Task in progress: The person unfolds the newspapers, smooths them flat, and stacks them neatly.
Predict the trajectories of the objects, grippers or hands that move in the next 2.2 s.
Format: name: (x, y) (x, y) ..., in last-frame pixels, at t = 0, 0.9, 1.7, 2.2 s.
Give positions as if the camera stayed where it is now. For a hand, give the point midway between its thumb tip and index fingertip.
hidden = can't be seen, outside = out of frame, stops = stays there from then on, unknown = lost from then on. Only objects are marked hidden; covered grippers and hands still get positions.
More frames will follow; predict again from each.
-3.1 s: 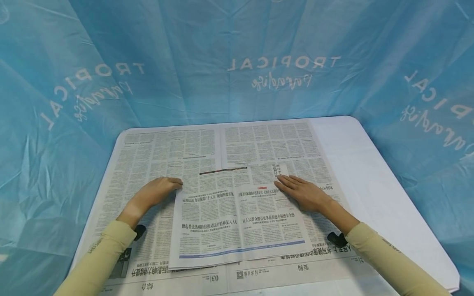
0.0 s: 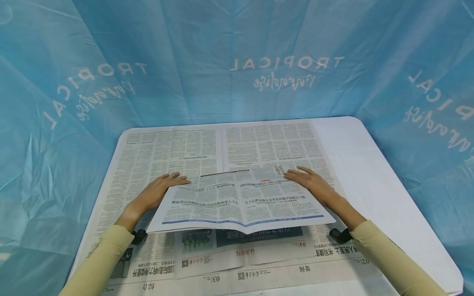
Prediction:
newspaper with a blue stripe and colorful illustrations: (240, 210) (240, 206) (236, 193) (235, 187)
left hand: (187, 189) (185, 179) unknown
right hand: (290, 184) (293, 167) (288, 163) (286, 163)

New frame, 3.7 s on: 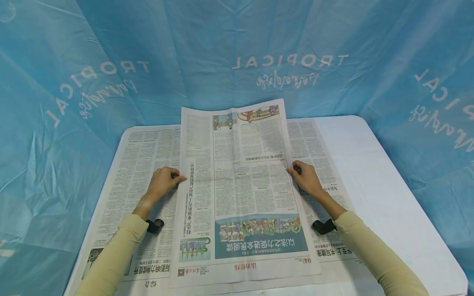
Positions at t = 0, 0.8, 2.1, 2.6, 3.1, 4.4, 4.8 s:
newspaper with a blue stripe and colorful illustrations: (237, 181) (236, 185) (237, 186) (236, 186) (236, 187) (241, 190) (231, 177)
left hand: (184, 178) (182, 179) (182, 179) (182, 179) (182, 179) (258, 163) (276, 163)
right hand: (289, 170) (288, 170) (289, 188) (291, 205) (296, 213) (294, 209) (294, 209)

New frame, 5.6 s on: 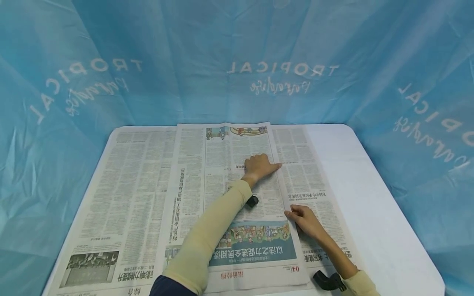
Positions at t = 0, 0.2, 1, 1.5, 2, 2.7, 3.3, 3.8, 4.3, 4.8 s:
newspaper with a blue stripe and colorful illustrations: (222, 183) (222, 182) (222, 184) (222, 185) (220, 183) (219, 185) (241, 189) (234, 190) stops
left hand: (275, 167) (275, 168) (277, 172) (274, 171) (271, 169) (268, 168) (260, 164) (249, 167) (241, 164) (221, 168)
right hand: (287, 216) (287, 216) (286, 216) (289, 208) (289, 205) (287, 196) stops

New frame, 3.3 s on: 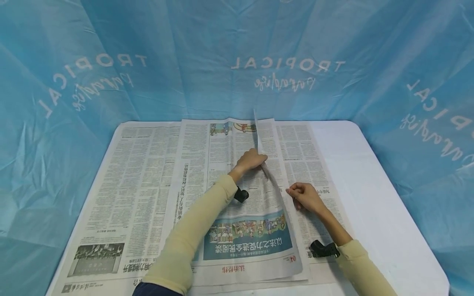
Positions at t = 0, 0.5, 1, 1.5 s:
newspaper with a blue stripe and colorful illustrations: (244, 185) (237, 187) stops
left hand: (263, 161) (252, 163) (244, 161) (224, 164)

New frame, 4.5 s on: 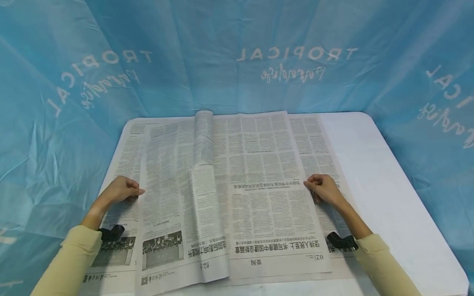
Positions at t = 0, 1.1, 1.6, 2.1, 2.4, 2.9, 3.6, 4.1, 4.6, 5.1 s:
left hand: (141, 195) (118, 191) (111, 191) (107, 188) (107, 188) (106, 186) (106, 185) (106, 186) (106, 187) (118, 170)
right hand: (306, 185) (323, 187) (336, 185) (344, 184) (346, 185) (349, 184) (348, 183) (348, 184) (349, 186) (348, 179)

